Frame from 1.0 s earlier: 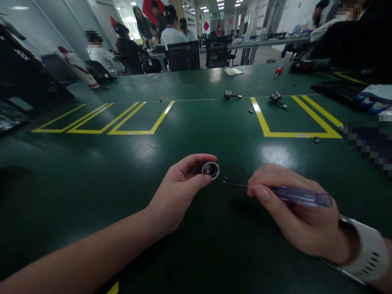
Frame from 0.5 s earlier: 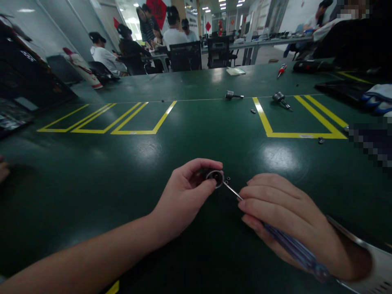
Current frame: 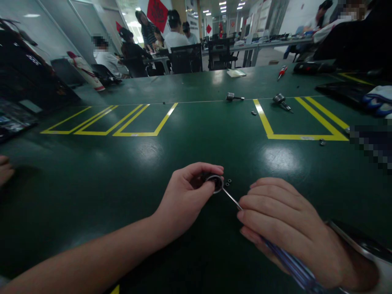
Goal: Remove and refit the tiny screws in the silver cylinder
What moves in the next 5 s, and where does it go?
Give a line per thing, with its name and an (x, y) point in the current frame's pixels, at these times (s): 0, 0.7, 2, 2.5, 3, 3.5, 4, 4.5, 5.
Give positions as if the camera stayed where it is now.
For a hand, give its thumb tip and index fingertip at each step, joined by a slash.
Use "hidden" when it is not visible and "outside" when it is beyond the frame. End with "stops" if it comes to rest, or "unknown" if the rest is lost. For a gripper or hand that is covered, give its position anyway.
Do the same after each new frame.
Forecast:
silver metal cylinder: (214, 184) (217, 175) (218, 185) (219, 185) (217, 185) (212, 166) (216, 168) stops
purple-handled screwdriver: (276, 249) (270, 174) (286, 241) (283, 247) (275, 249) (273, 176) (275, 180) (286, 191) (273, 178)
tiny dark screw: (227, 185) (227, 185) (227, 185) (227, 185) (227, 185) (228, 184) (235, 193) (227, 184) (234, 194)
left hand: (220, 179)/(224, 172) (222, 181)/(218, 163) (223, 183)/(228, 172) (222, 182)/(229, 172) (221, 183)/(227, 173) (219, 173)/(213, 155) (218, 167)/(214, 157) (220, 173)/(215, 157) (222, 170)/(217, 156)
right hand: (246, 225)/(245, 231) (253, 171)/(251, 181) (253, 226)/(250, 229) (250, 229)/(250, 231) (247, 224)/(246, 229) (255, 173)/(250, 183) (253, 179)/(254, 192) (263, 190)/(257, 196) (253, 175)/(254, 193)

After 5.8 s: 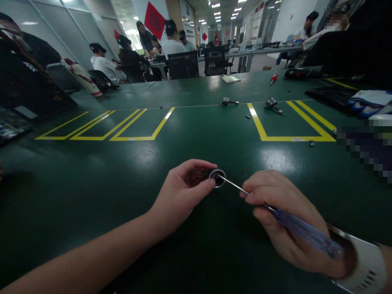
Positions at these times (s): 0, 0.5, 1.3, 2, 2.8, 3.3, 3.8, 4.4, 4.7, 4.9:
silver metal cylinder: (217, 178) (217, 187) (212, 174) (208, 166) (206, 171) (207, 177) (208, 178) (209, 176) (206, 170) (206, 167)
purple-handled screwdriver: (279, 215) (268, 227) (273, 194) (261, 166) (248, 193) (241, 176) (238, 180) (249, 183) (232, 170) (237, 170)
left hand: (220, 181)/(218, 168) (219, 185)/(220, 177) (214, 180)/(216, 164) (216, 175)/(213, 163) (218, 173)/(210, 174) (216, 175)/(212, 179) (211, 175)/(212, 180) (208, 172)/(210, 177) (212, 169)/(211, 173) (213, 167)/(210, 171)
right hand: (254, 211)/(246, 207) (241, 223)/(234, 219) (254, 195)/(246, 192) (248, 163)/(243, 165) (237, 195)/(229, 198) (244, 174)/(239, 183) (239, 179)/(234, 188) (236, 184)/(226, 184) (240, 170)/(229, 169) (240, 173)/(228, 170)

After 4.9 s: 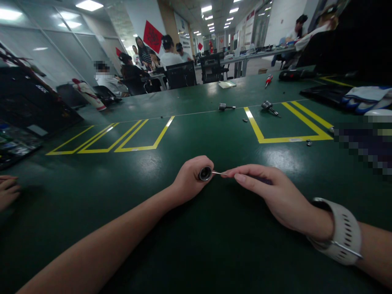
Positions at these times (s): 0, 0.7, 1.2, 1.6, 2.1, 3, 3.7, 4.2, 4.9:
purple-handled screwdriver: (233, 175) (231, 175) (244, 183) (231, 177) (242, 177) (244, 175) (243, 188) (243, 179) (239, 177)
left hand: (212, 172)/(210, 176) (212, 174)/(210, 178) (207, 177)/(210, 179) (211, 176)/(210, 179) (209, 177)/(211, 180) (209, 172)/(210, 166) (213, 177)/(211, 178) stops
right hand: (235, 178)/(225, 175) (235, 174)/(226, 175) (233, 185)/(221, 184) (234, 174)/(226, 177) (234, 178)/(225, 178) (240, 174)/(231, 173) (232, 190)/(220, 187) (233, 180)/(224, 179) (233, 178)/(225, 179)

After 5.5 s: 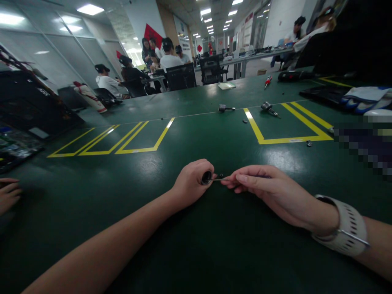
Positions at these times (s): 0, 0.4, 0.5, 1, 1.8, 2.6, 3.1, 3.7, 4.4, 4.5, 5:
purple-handled screwdriver: (236, 180) (236, 174) (236, 175) (249, 177) (248, 174) (245, 186) (240, 183) (236, 178) (245, 175) (246, 174) (256, 171)
right hand: (235, 177)/(228, 180) (244, 169)/(239, 172) (243, 170)/(237, 173) (240, 173)/(233, 178) (247, 170)/(240, 172) (232, 186)/(222, 185) (230, 184)/(220, 181) (237, 174)/(228, 176) (243, 169)/(239, 177) (244, 169)/(239, 176) (250, 159)/(249, 172)

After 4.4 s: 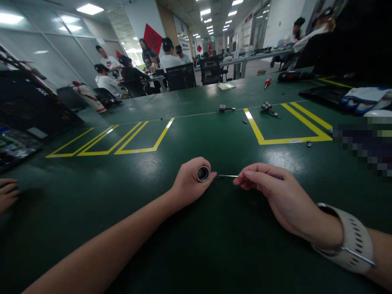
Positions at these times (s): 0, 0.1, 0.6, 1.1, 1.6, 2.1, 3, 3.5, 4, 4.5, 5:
silver metal cylinder: (203, 173) (204, 176) (204, 174) (203, 173) (207, 173) (210, 169) (209, 173) (206, 169) (207, 169) (208, 170) (210, 174)
purple-handled screwdriver: (245, 176) (245, 176) (255, 172) (246, 174) (260, 181) (249, 184) (245, 199) (250, 180) (254, 195) (246, 193) (244, 194)
left hand: (214, 174)/(210, 176) (215, 176)/(213, 178) (213, 175)/(211, 176) (219, 177)/(210, 169) (211, 180)/(214, 163) (212, 178)/(214, 159) (214, 173)/(216, 165) (210, 173)/(210, 159) (210, 171)/(206, 160) (213, 172)/(212, 161) (215, 172)/(216, 166)
right hand: (243, 171)/(239, 178) (243, 170)/(239, 178) (250, 160)/(248, 174) (246, 165)/(245, 180) (248, 170)/(251, 190) (240, 179)/(234, 188) (239, 200)/(230, 206) (242, 172)/(239, 185) (241, 188)/(248, 206) (237, 194)/(230, 199) (235, 195)/(227, 199)

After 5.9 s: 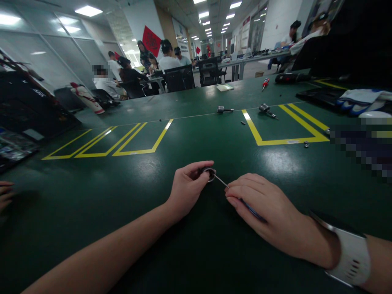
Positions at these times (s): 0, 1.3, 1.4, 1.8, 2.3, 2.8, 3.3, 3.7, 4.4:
silver metal cylinder: (209, 175) (205, 168) (206, 168) (208, 169) (211, 171) (209, 174) (211, 173) (204, 160) (196, 167)
purple-handled screwdriver: (241, 199) (244, 178) (244, 179) (256, 190) (245, 190) (245, 197) (265, 190) (244, 183) (235, 177)
left hand: (212, 172)/(215, 163) (208, 172)/(202, 161) (209, 172)/(203, 161) (211, 170)/(207, 161) (212, 173)/(212, 161) (209, 172)/(215, 163) (211, 180)/(219, 165) (206, 169)/(206, 151) (209, 169)/(202, 169)
right hand: (233, 203)/(225, 203) (237, 172)/(233, 185) (237, 174)/(235, 188) (242, 182)/(249, 204) (235, 192)/(227, 195) (233, 198)/(226, 202) (253, 180)/(254, 201) (238, 187)/(233, 188) (223, 179)/(218, 180)

